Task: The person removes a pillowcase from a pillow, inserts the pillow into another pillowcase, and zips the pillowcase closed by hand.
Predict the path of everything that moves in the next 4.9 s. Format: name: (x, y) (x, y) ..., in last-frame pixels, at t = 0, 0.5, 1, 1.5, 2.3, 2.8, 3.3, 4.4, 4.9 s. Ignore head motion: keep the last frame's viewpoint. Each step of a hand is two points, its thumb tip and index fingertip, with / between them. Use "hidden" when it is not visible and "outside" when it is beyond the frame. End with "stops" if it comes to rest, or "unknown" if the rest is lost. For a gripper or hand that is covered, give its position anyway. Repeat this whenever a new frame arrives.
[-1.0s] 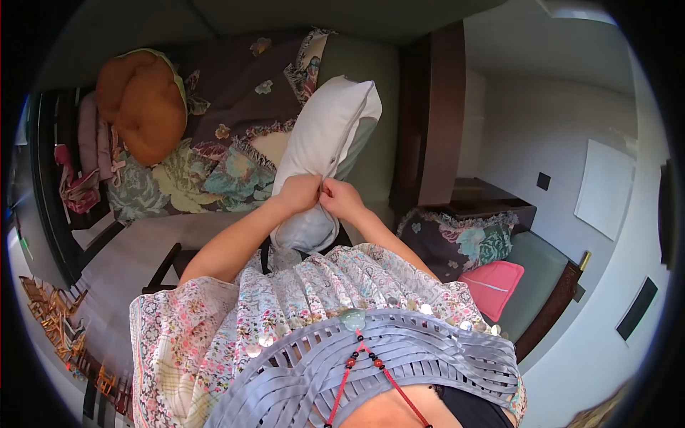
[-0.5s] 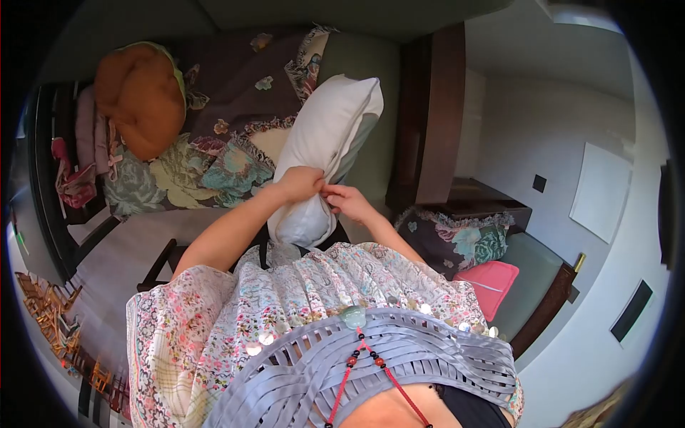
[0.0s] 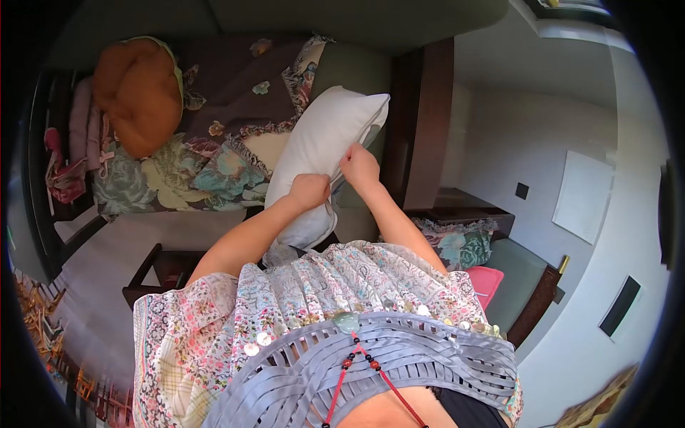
pillow in a white and green zippered pillowcase: (317, 163) (316, 162) (318, 161) (320, 159) (331, 158) (335, 163) (338, 154) (326, 154) (323, 157)
left hand: (327, 186)/(323, 187) (329, 186)/(324, 185) (330, 186)/(325, 186) (332, 188)/(326, 187) (341, 167)/(331, 184) (356, 152)/(347, 149) (350, 142)/(338, 142) (327, 186)/(322, 186) (321, 185)/(316, 184)
right hand: (344, 159)/(350, 158) (357, 157)/(359, 154) (352, 158)/(356, 161) (343, 166)/(348, 169) (341, 174)/(343, 176) (352, 168)/(353, 168) (357, 160)/(356, 162) (332, 162)/(339, 167) (327, 172)/(332, 177)

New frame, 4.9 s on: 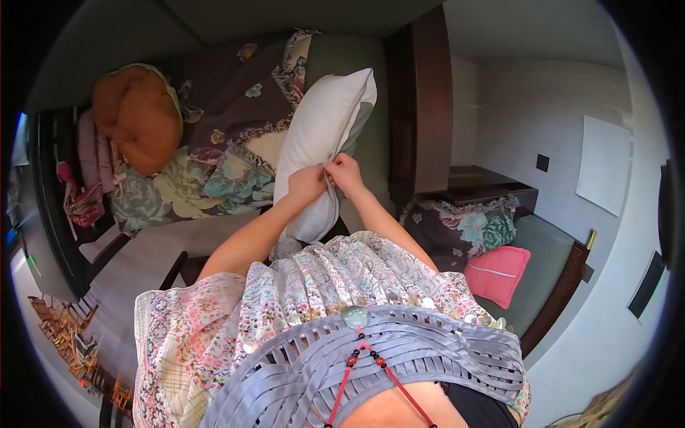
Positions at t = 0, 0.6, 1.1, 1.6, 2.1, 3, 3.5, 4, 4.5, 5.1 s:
pillow in a white and green zippered pillowcase: (319, 150) (319, 151) (308, 153) (310, 155) (310, 156) (308, 155) (313, 155) (320, 154) (327, 131) (328, 134)
left hand: (322, 178)/(316, 177) (324, 188)/(318, 186) (321, 188)/(316, 188) (320, 187)/(315, 186) (320, 187)/(315, 185) (315, 187)/(313, 185) (315, 193)/(308, 193) (337, 137)/(332, 136) (330, 148)/(316, 143) (315, 171)/(300, 152)
right hand: (325, 165)/(330, 168) (333, 167)/(336, 165) (328, 161)/(335, 157) (332, 163)/(339, 155) (330, 158)/(334, 154) (329, 173)/(329, 172) (328, 185)/(328, 184) (327, 178)/(331, 177) (343, 146)/(345, 147) (341, 178)/(349, 182)

